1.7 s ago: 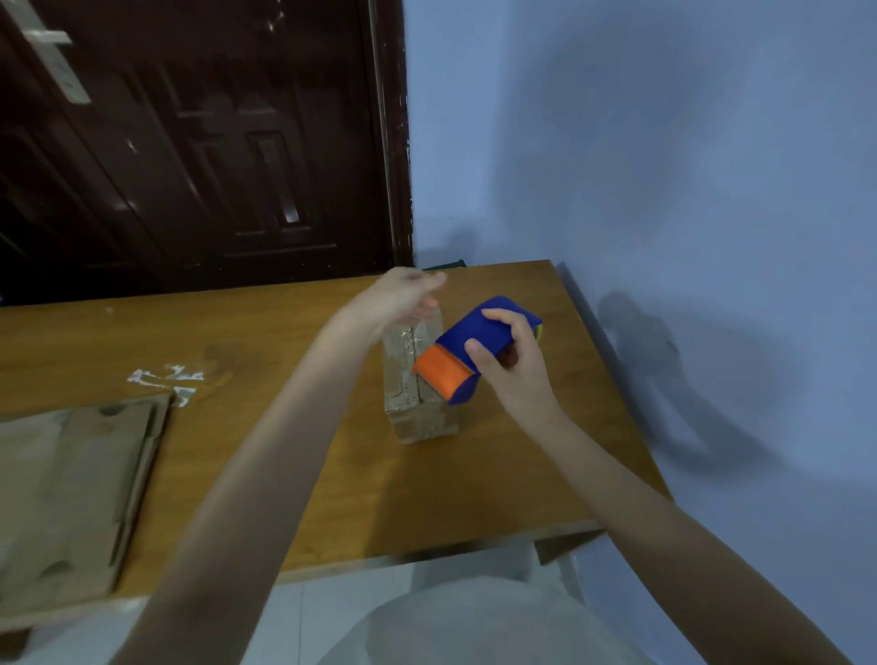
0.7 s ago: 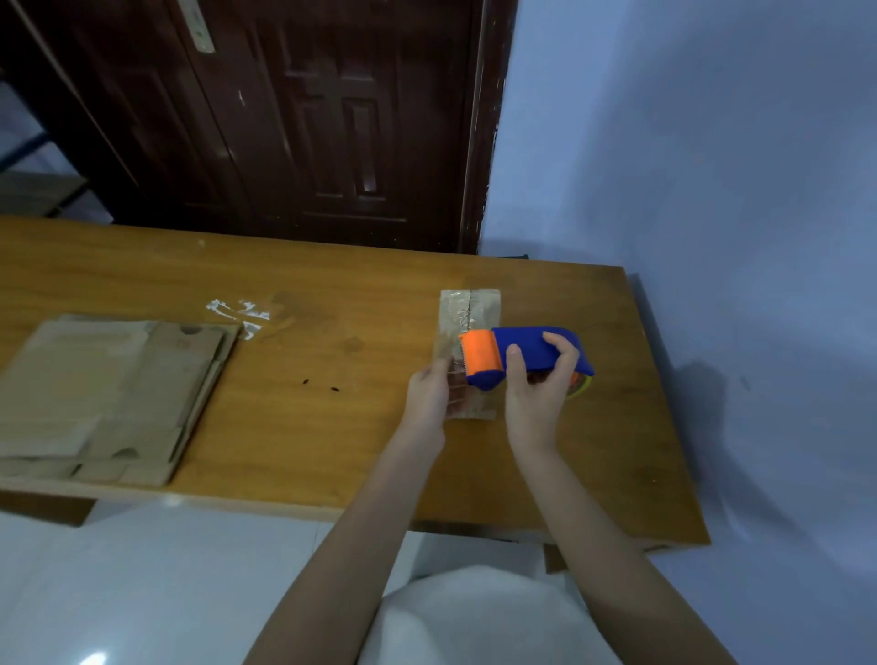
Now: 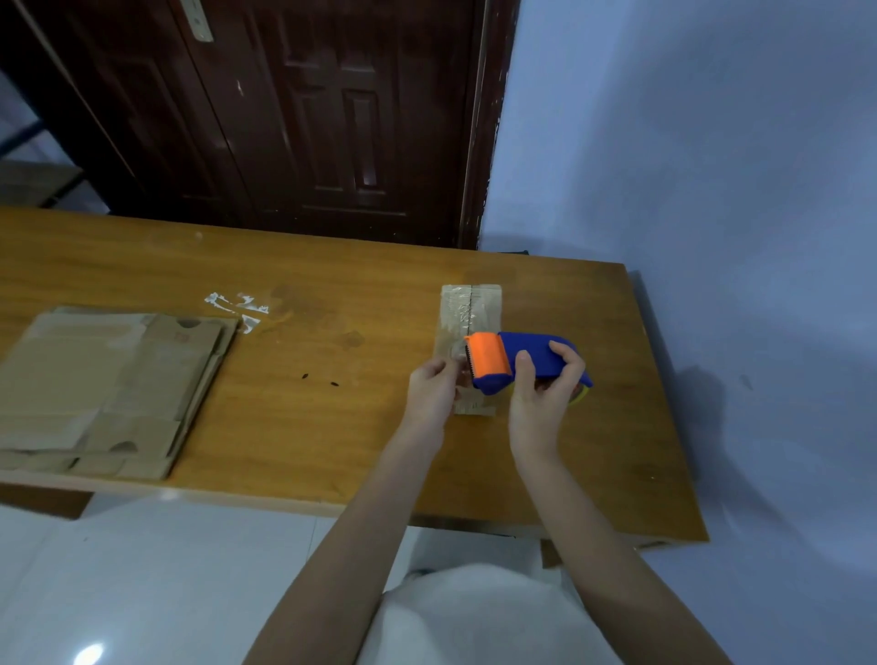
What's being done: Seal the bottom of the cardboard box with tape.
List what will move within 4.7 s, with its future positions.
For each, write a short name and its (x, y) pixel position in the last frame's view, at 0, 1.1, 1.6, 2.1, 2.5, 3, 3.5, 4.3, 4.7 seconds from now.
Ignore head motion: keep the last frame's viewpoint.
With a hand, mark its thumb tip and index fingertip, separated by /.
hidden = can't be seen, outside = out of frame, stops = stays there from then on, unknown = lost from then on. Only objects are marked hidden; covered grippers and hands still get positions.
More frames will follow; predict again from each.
blue and orange tape dispenser with yellow roll: (528, 361) (522, 352) (541, 345) (525, 355) (524, 352) (508, 350) (502, 345) (506, 346) (510, 347)
left hand: (457, 355)/(471, 365) (440, 345)/(437, 376) (410, 352)/(403, 381) (407, 350)/(397, 368) (408, 346)/(406, 372) (410, 347)/(404, 378) (416, 355)/(409, 383) (429, 371)/(430, 393) (436, 381)/(422, 375)
right hand: (520, 353)/(546, 344) (510, 339)/(549, 320) (526, 335)/(569, 318) (492, 347)/(537, 321) (488, 351)/(531, 317) (464, 354)/(497, 316) (457, 357)/(474, 317) (461, 359)/(476, 320) (463, 355)/(487, 330)

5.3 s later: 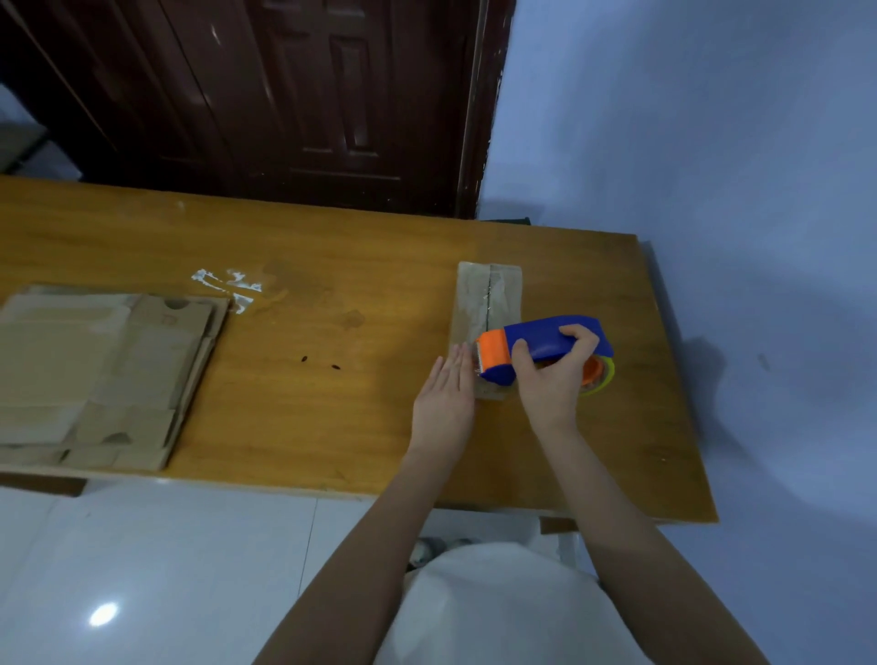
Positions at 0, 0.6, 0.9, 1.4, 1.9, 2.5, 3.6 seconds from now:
small cardboard box: (485, 326) (485, 326) (485, 326) (483, 327) (460, 325) stops
blue and orange tape dispenser with yellow roll: (545, 351) (623, 343) (629, 352) (609, 358) (584, 357) (591, 360) (571, 386)
left hand: (465, 400)/(464, 354) (459, 403)/(475, 360) (468, 393)/(489, 361) (458, 408)/(473, 366) (468, 398)/(484, 351) (477, 385)/(488, 357) (492, 384)/(503, 332)
right hand: (518, 341)/(559, 326) (617, 320)/(655, 327) (584, 349)/(629, 325) (561, 357)/(597, 332) (537, 355)/(572, 331) (545, 355)/(576, 333) (524, 380)/(556, 351)

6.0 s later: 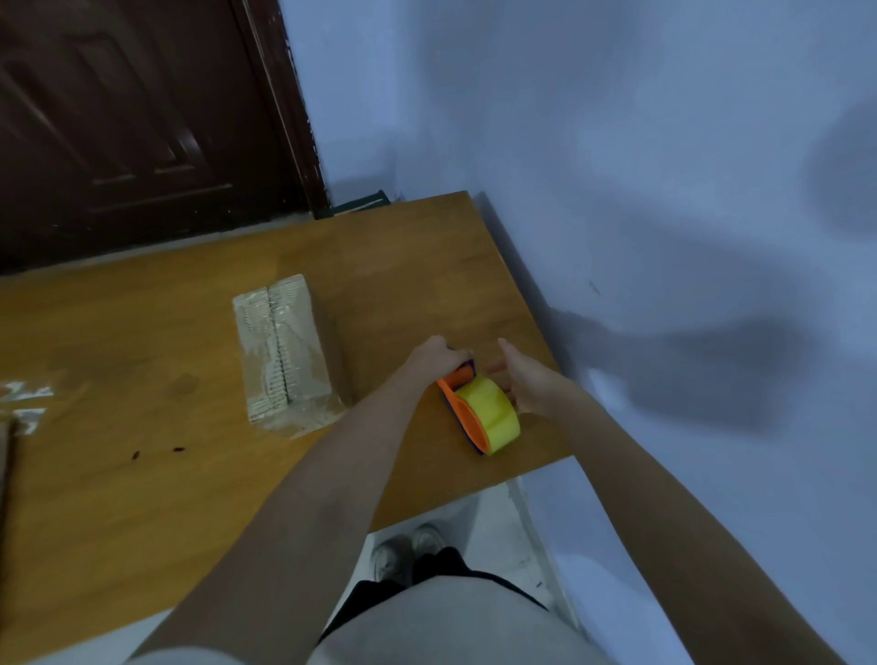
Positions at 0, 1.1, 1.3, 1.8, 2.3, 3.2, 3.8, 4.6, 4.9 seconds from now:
small cardboard box: (286, 357) (286, 357) (290, 362) (310, 381) (313, 383) (310, 385) (312, 386) (308, 391) (281, 394)
left hand: (476, 345)/(456, 348) (224, 410)/(219, 393) (244, 423)/(247, 403) (282, 455)/(269, 429) (295, 455)/(278, 429) (298, 451)/(272, 415) (311, 444)/(298, 418) (279, 450)/(291, 412) (254, 447)/(229, 430)
right hand: (496, 339)/(481, 373) (326, 357)/(329, 347) (325, 368)/(319, 367) (361, 425)/(358, 399) (358, 430)/(361, 408) (349, 430)/(357, 396) (344, 430)/(357, 405) (365, 410)/(354, 395) (347, 345)/(338, 336)

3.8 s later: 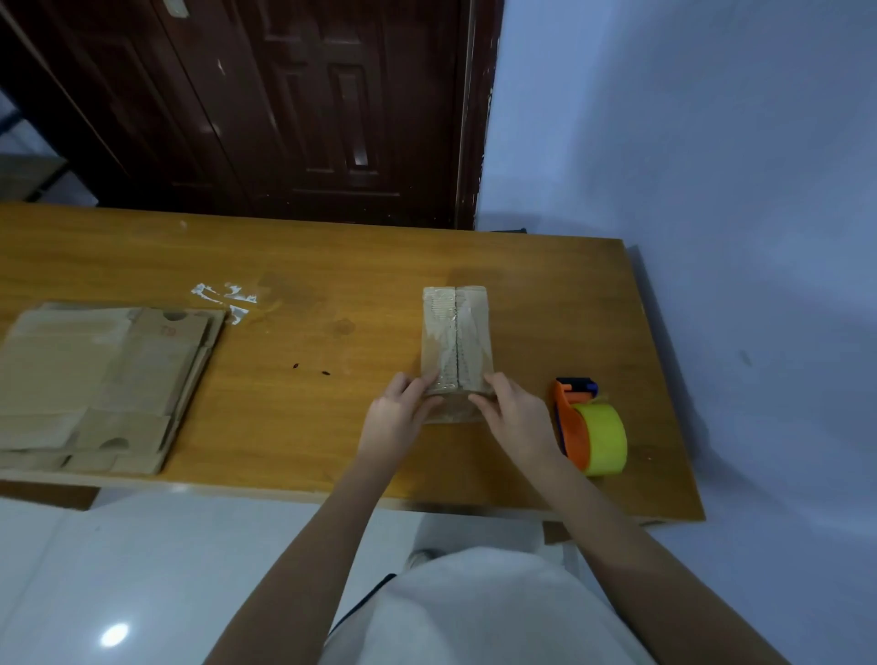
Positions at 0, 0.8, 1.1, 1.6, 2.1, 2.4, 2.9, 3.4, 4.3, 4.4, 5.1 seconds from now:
small cardboard box: (456, 351) (454, 353) (431, 349) (447, 356) (442, 344) (471, 348) (493, 349) stops
blue and orange tape dispenser with yellow roll: (589, 426) (589, 426) (589, 426) (589, 426) (589, 426) (589, 426) (589, 426) (589, 426) (598, 415) (596, 401) (593, 342)
left hand: (441, 398)/(434, 375) (412, 395)/(431, 367) (397, 383)/(378, 365) (424, 385)/(420, 397) (425, 319)/(393, 317) (487, 311)/(460, 286) (517, 312)/(494, 291) (528, 314)/(518, 277) (487, 340)/(475, 315) (500, 347)/(487, 315) (575, 304)/(560, 313)
right hand: (470, 398)/(484, 383) (491, 388)/(484, 374) (498, 326)/(490, 317) (448, 290)/(456, 286) (481, 367)/(495, 350) (461, 406)/(474, 385) (483, 409)/(487, 377) (571, 450)/(630, 425) (585, 448)/(618, 457) (585, 437)/(619, 441) (588, 390)/(621, 373)

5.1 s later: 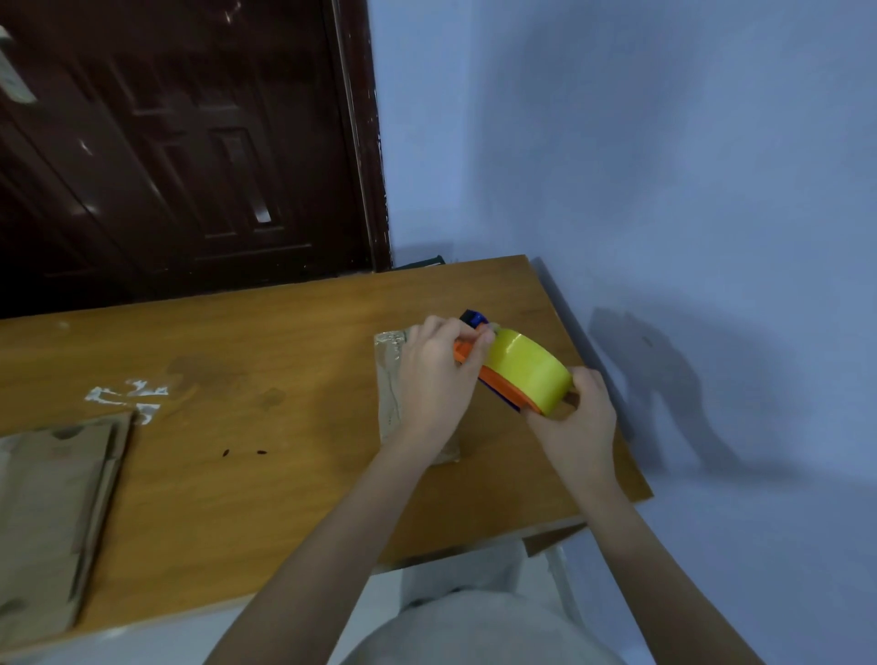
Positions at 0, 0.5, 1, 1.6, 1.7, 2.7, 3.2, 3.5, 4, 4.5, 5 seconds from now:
blue and orange tape dispenser with yellow roll: (513, 365) (509, 371) (501, 384) (528, 381) (521, 368) (498, 352) (496, 356) (516, 359) (537, 366) (506, 407) (485, 410)
left hand: (488, 334)/(478, 345) (435, 332)/(431, 348) (396, 343)/(393, 361) (354, 383)/(373, 373) (377, 382)/(405, 378) (451, 384)/(444, 407) (456, 381)/(449, 404) (446, 390)/(452, 426) (415, 436)/(421, 420) (363, 429)/(361, 431) (357, 442)/(361, 433)
right hand: (521, 408)/(545, 386) (523, 405)/(552, 377) (541, 414)/(549, 380) (565, 378)/(563, 377) (558, 364)/(561, 370) (502, 354)/(537, 308) (478, 376)/(492, 321) (487, 371)/(528, 323) (529, 360)/(565, 326) (470, 412)/(518, 365) (450, 420)/(492, 378)

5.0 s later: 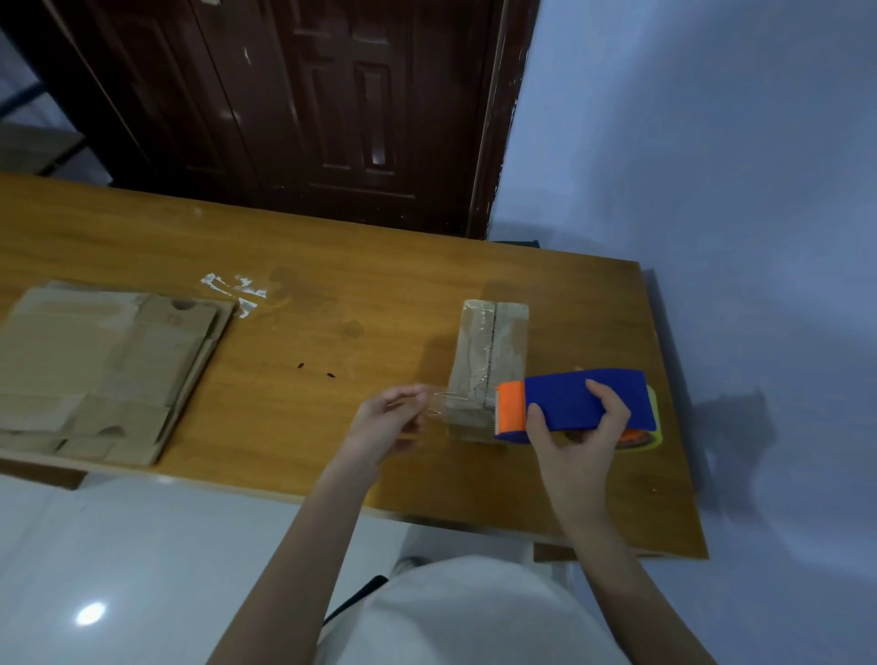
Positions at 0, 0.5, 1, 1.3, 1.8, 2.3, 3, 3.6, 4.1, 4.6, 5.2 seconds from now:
blue and orange tape dispenser with yellow roll: (577, 409) (565, 403) (553, 393) (554, 392) (552, 390) (558, 391) (593, 414) (607, 413) (609, 420) (608, 404) (667, 397)
left hand: (426, 396)/(431, 389) (425, 385)/(426, 383) (425, 387)/(424, 387) (436, 392)/(435, 397) (430, 403)/(428, 404) (474, 441)/(462, 384) (467, 443)/(485, 404) (477, 432)/(498, 409) (488, 464)/(498, 425) (476, 470)/(501, 429) (464, 454)/(505, 416)
right hand: (526, 406)/(592, 379) (513, 405)/(555, 375) (495, 398)/(525, 367) (500, 400)/(518, 369) (496, 399)/(511, 371) (499, 401)/(518, 370) (573, 399)/(614, 390) (623, 397)/(643, 403) (622, 408)/(644, 415) (614, 386)/(650, 385) (648, 384)/(700, 375)

